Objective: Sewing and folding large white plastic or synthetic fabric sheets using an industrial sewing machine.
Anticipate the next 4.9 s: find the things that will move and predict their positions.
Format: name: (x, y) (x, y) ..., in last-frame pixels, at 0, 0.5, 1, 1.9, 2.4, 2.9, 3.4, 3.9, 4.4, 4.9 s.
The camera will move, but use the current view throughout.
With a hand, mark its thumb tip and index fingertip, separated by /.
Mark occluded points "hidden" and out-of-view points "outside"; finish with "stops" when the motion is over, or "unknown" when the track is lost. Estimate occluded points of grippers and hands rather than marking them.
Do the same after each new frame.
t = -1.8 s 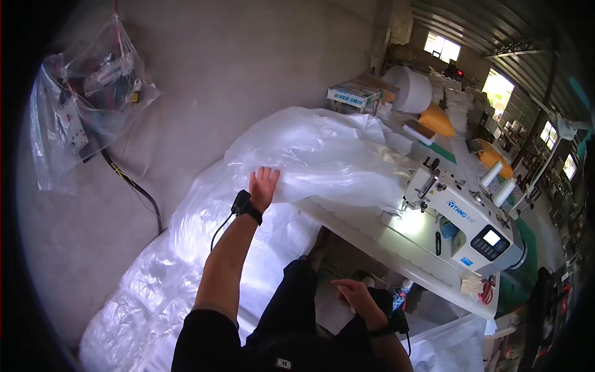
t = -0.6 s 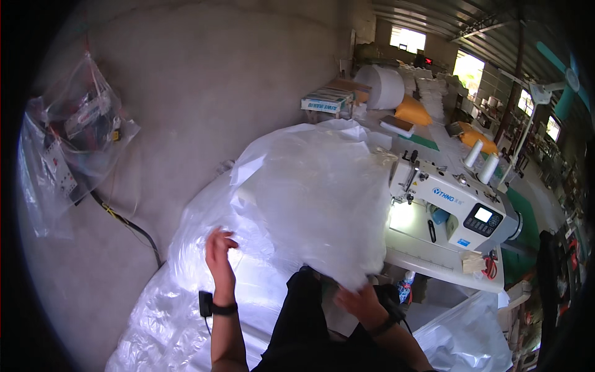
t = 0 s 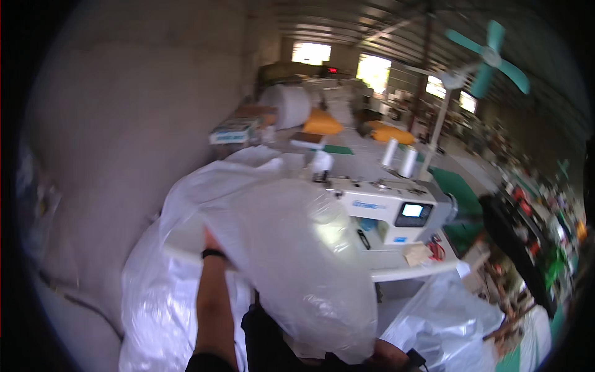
large white sack with translucent plastic liner: (284, 242) (188, 275) (207, 298) (264, 246) (240, 267) (233, 297) (231, 297) (231, 293) (224, 290) (225, 285)
left hand: (230, 238)/(240, 241) (128, 348)/(134, 357) (139, 306)/(139, 300) (216, 214)/(213, 204) (245, 259)/(232, 243) (295, 315)/(291, 305) (311, 336)/(306, 338) (314, 341)/(308, 342) (295, 352)/(293, 345) (294, 358)/(289, 361)
right hand: (330, 331)/(323, 332) (282, 329)/(270, 331) (279, 325)/(273, 321) (324, 331)/(317, 333) (283, 348)/(273, 347) (304, 332)/(299, 334) (308, 320)/(304, 323) (306, 317)/(302, 319) (312, 319)/(313, 303) (307, 291)/(311, 274)

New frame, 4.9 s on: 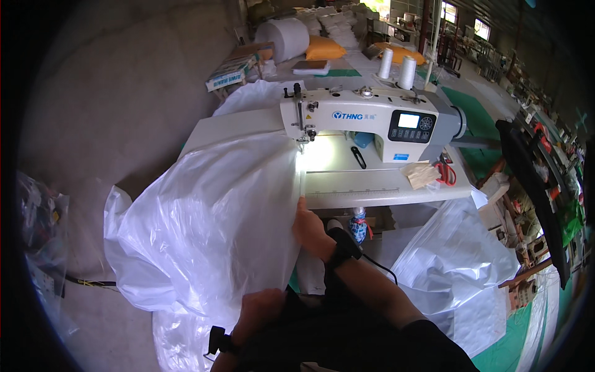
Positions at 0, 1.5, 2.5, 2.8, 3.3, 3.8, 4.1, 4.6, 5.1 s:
large white sack with translucent plastic liner: (209, 223) (217, 197) (241, 159) (238, 194) (227, 205) (221, 221) (215, 227) (218, 237) (229, 221)
left hand: (281, 296)/(277, 300) (212, 199)/(203, 190) (214, 152)/(210, 144) (209, 162)/(205, 153) (211, 192)/(208, 180) (287, 305)/(278, 282) (266, 315)/(258, 303) (273, 334)/(271, 325) (237, 274)/(238, 273)
right hand: (299, 219)/(303, 200) (301, 177)/(305, 171) (299, 249)/(296, 252) (299, 287)/(295, 290) (285, 310)/(278, 308) (292, 303)/(288, 306) (275, 301)/(272, 302) (286, 311)/(280, 309) (300, 292)/(297, 292)

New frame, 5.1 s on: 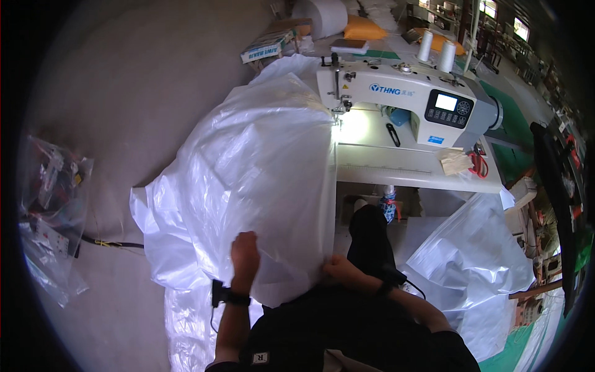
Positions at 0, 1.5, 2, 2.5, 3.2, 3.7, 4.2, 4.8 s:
large white sack with translucent plastic liner: (256, 186) (257, 179) (259, 161) (246, 176) (258, 180) (254, 181) (257, 177) (257, 169)
left hand: (257, 241)/(258, 240) (230, 182)/(221, 178) (234, 140)/(227, 140) (237, 149)/(234, 145) (322, 235)/(315, 234) (319, 233)/(314, 234) (313, 231)/(313, 239) (326, 214)/(318, 213)
right hand: (318, 266)/(315, 266) (327, 219)/(324, 223) (308, 250)/(306, 260) (323, 232)/(320, 234) (328, 233)/(321, 230) (327, 233)/(321, 236) (329, 226)/(322, 228) (327, 199)/(321, 205)

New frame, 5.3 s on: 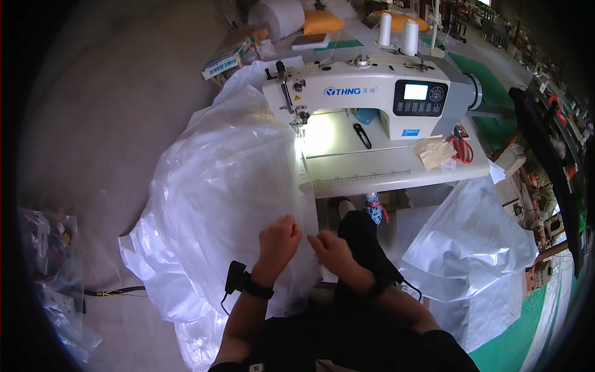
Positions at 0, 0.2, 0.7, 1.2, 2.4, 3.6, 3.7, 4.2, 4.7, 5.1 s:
large white sack with translucent plastic liner: (228, 205) (228, 206) (226, 208) (221, 213) (226, 188) (230, 208) (231, 209) (226, 210) stops
left hand: (300, 227)/(294, 230) (313, 231)/(307, 231) (309, 244)/(305, 242) (293, 176)/(302, 167) (241, 149)/(235, 137) (274, 173)/(264, 157) (273, 172)/(263, 157) (296, 226)/(298, 218) (310, 236)/(315, 223) (254, 187)/(246, 173)
right hand: (308, 244)/(312, 249) (316, 221)/(316, 224) (307, 216)/(306, 212) (318, 225)/(316, 203) (305, 187)/(310, 166) (329, 262)/(328, 271) (332, 260)/(332, 268) (313, 233)/(306, 236) (308, 199)/(318, 192) (307, 203)/(307, 207)

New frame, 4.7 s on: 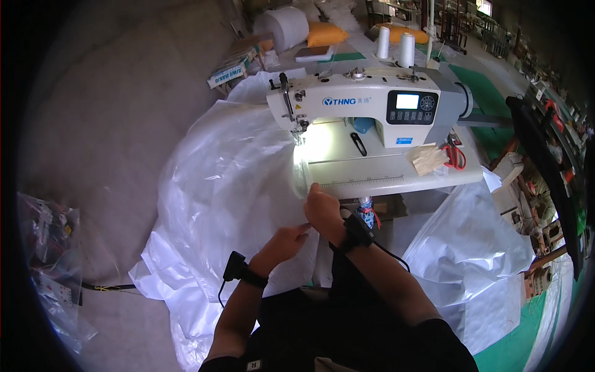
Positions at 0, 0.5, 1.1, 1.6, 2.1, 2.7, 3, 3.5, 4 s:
large white sack with translucent plastic liner: (228, 209) (227, 207) (227, 209) (221, 205) (222, 205) (221, 196) (222, 195) (220, 199) (214, 198)
left hand: (307, 236)/(312, 224) (256, 190)/(249, 177) (251, 184)/(252, 172) (306, 216)/(302, 215) (302, 242)/(300, 236) (292, 210)/(291, 203) (290, 190)/(289, 183) (302, 177)/(297, 166) (282, 151)/(284, 146)
right hand: (306, 202)/(316, 195) (306, 207)/(305, 211) (308, 230)/(306, 224) (309, 221)/(309, 217) (299, 208)/(305, 185) (299, 182)/(305, 172) (297, 164)/(300, 164) (352, 155)/(355, 150) (354, 156)/(358, 154)

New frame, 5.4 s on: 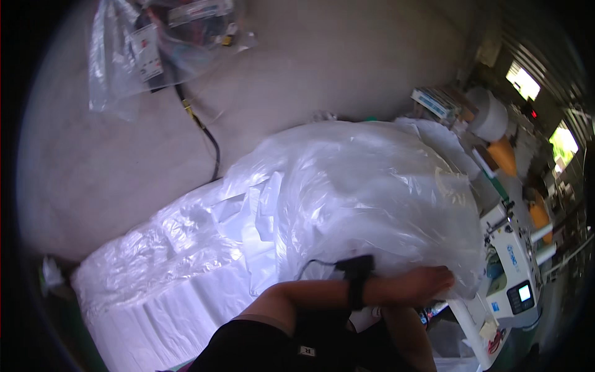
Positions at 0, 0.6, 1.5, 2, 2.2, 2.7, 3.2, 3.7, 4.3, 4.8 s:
large white sack with translucent plastic liner: (358, 205) (300, 143) (320, 118) (278, 137) (307, 166) (361, 158) (328, 215) (264, 91) (361, 166) (368, 173)
left hand: (446, 286)/(453, 283) (227, 206)/(217, 197) (204, 239)/(196, 233) (181, 148)/(172, 133) (253, 213)/(230, 182) (336, 254)/(327, 250) (130, 242)/(122, 239) (394, 150)/(397, 147) (354, 283)/(366, 284) (271, 178)/(266, 173)
right hand: (367, 245)/(360, 234) (397, 83)/(386, 76) (431, 16)/(431, 12) (427, 24)/(429, 26) (446, 28)/(445, 31) (445, 45)/(449, 38) (315, 280)/(313, 268) (376, 266)/(385, 257) (427, 228)/(442, 222) (402, 222)/(408, 211)

